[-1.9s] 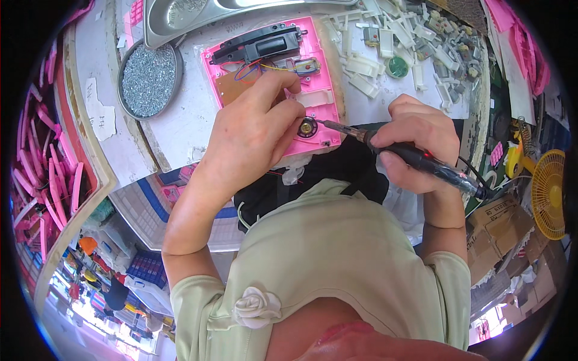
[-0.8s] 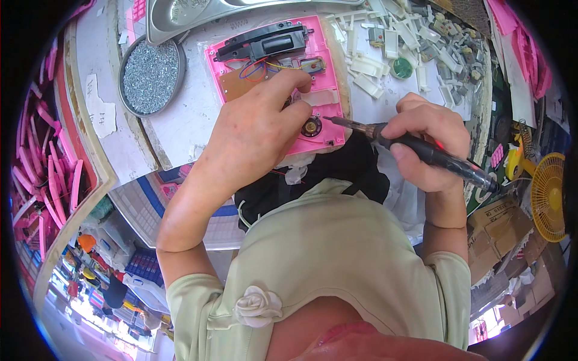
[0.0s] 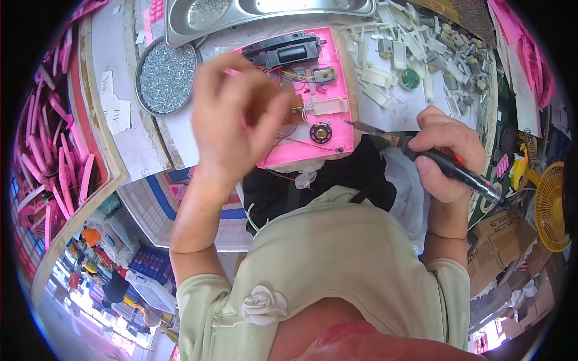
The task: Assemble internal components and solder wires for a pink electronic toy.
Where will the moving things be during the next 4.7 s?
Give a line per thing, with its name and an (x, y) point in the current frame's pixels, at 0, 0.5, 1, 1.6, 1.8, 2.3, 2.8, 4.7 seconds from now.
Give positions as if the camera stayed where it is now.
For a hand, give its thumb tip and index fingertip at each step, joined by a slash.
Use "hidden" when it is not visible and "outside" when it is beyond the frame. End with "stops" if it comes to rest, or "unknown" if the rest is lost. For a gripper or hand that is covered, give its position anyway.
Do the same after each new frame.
black soldering iron: (428, 156) (472, 157) (520, 246) hidden hidden hidden hidden hidden
left hand: (286, 100)/(273, 84) (267, 82)/(261, 73) (290, 121)/(296, 113) (275, 122)/(281, 108) (288, 123)/(293, 114) (301, 95)/(316, 77) (305, 91)/(312, 75) (311, 71)/(323, 65)
right hand: (415, 159)/(415, 139) (473, 160)/(476, 138) (529, 234)/(530, 237) (508, 173)/(509, 162) (375, 146)/(382, 140) (333, 121)/(341, 114) (330, 75)/(347, 75) unknown

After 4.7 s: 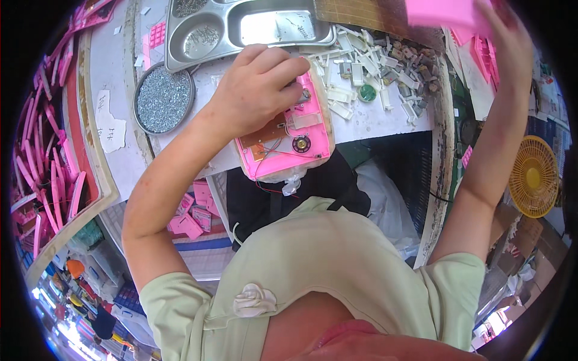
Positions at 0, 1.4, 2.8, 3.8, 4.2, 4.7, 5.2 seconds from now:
pink plastic back cover: (447, 13) (306, 96) (276, 118) stops
left hand: (287, 95)/(297, 89) (270, 130)/(258, 85) (257, 159)/(237, 126) (248, 184)/(243, 133) (158, 116)/(155, 116) (156, 106)/(153, 110) (205, 122)/(203, 121)
right hand: (484, 18)/outside (357, 116)/(368, 73) (318, 135)/(301, 99) (345, 147)/(306, 103) (204, 92)/(191, 86) (159, 82)/(163, 79) (306, 52)/(306, 45)

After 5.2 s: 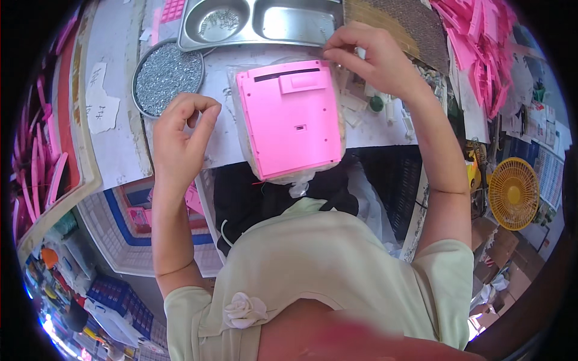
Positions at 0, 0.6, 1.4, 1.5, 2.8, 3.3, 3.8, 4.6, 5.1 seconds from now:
gray electric screwdriver: hidden hidden hidden hidden outside outside (455, 150) (440, 127) (490, 87)
left hand: (213, 111)/(210, 110) (240, 102)/(230, 103) (289, 131)/(284, 127) (318, 147)/(320, 139) (229, 98)/(223, 97) (242, 97)/(226, 101) (302, 159)/(303, 151) (212, 102)/(202, 94) (157, 83)/(149, 87)
right hand: (328, 56)/(328, 48) (330, 60)/(329, 52) (329, 114)/(326, 97) (344, 108)/(342, 87) unknown

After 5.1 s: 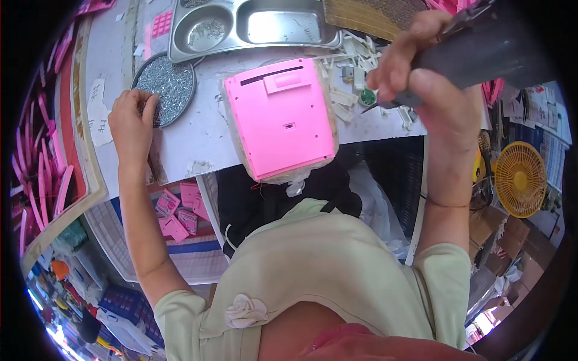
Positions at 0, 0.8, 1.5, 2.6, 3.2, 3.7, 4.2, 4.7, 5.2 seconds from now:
gray electric screwdriver: (470, 56) (447, 164) (438, 170) (400, 117) (382, 14) (381, 8) (356, 38) (224, 54) (277, 6)
left hand: (154, 94)/(147, 99) (274, 137)/(266, 130) (285, 145)/(276, 144) (291, 158)/(280, 151) (292, 160)/(280, 154) (291, 156)/(284, 149) (272, 137)/(265, 131) (249, 139)/(236, 136) (270, 147)/(253, 158)
right hand: (427, 88)/(412, 21) (381, 176)/(390, 140) (345, 172)/(365, 155) (306, 129)/(328, 112) (288, 46)/(309, 32) (290, 45)/(292, 26) (368, 127)/(316, 31) (236, 99)/(206, 58) (205, 63)/(206, 47)

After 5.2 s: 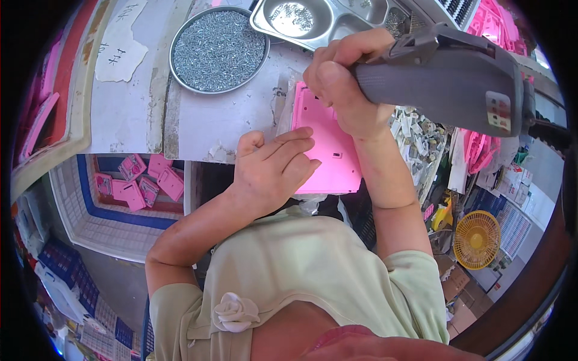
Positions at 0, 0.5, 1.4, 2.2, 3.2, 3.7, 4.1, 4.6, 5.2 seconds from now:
gray electric screwdriver: (433, 83) (437, 114) (469, 136) (451, 219) (421, 257) (393, 270) (400, 242) (464, 175) (457, 208)
left hand: (309, 162)/(295, 169) (310, 163)/(299, 165) (304, 160)/(303, 156) (290, 145)/(291, 128) (295, 178)/(290, 175) (278, 180)/(298, 162) (272, 169)/(303, 156) (322, 160)/(343, 150) (326, 158)/(343, 146)
right hand: (322, 63)/(342, 53) (314, 100)/(340, 87) (399, 134)/(410, 92) (403, 236)/(415, 187) (365, 267)/(369, 224) (315, 245)/(330, 218) (307, 220)/(317, 203) (418, 152)/(433, 141) (398, 186)/(412, 174)

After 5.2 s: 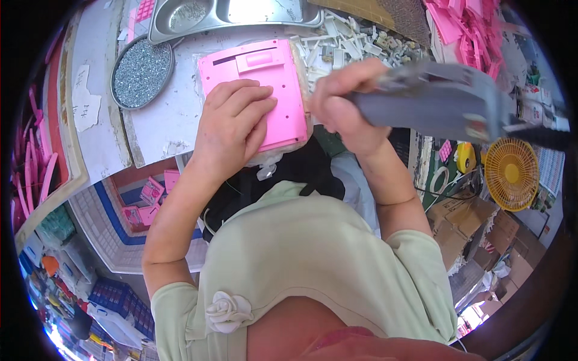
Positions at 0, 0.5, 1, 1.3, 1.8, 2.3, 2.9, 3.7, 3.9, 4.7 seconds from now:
pink plastic back cover: (259, 92) (158, 213) hidden hidden hidden hidden hidden hidden hidden hidden
gray electric screwdriver: (424, 101) (496, 66) outside outside hidden hidden hidden hidden hidden hidden
left hand: (261, 116)/(269, 96) (132, 205)/(126, 194) (98, 16)/(103, 11) unknown
right hand: (319, 105)/(333, 83) (448, 67)/(432, 19) (391, 8)/outside (394, 8)/outside (224, 71)/(198, 58) (288, 60)/(268, 64) (275, 66)/(293, 65) (274, 173)/(258, 143) (254, 170)/(236, 145) (308, 123)/(301, 108)

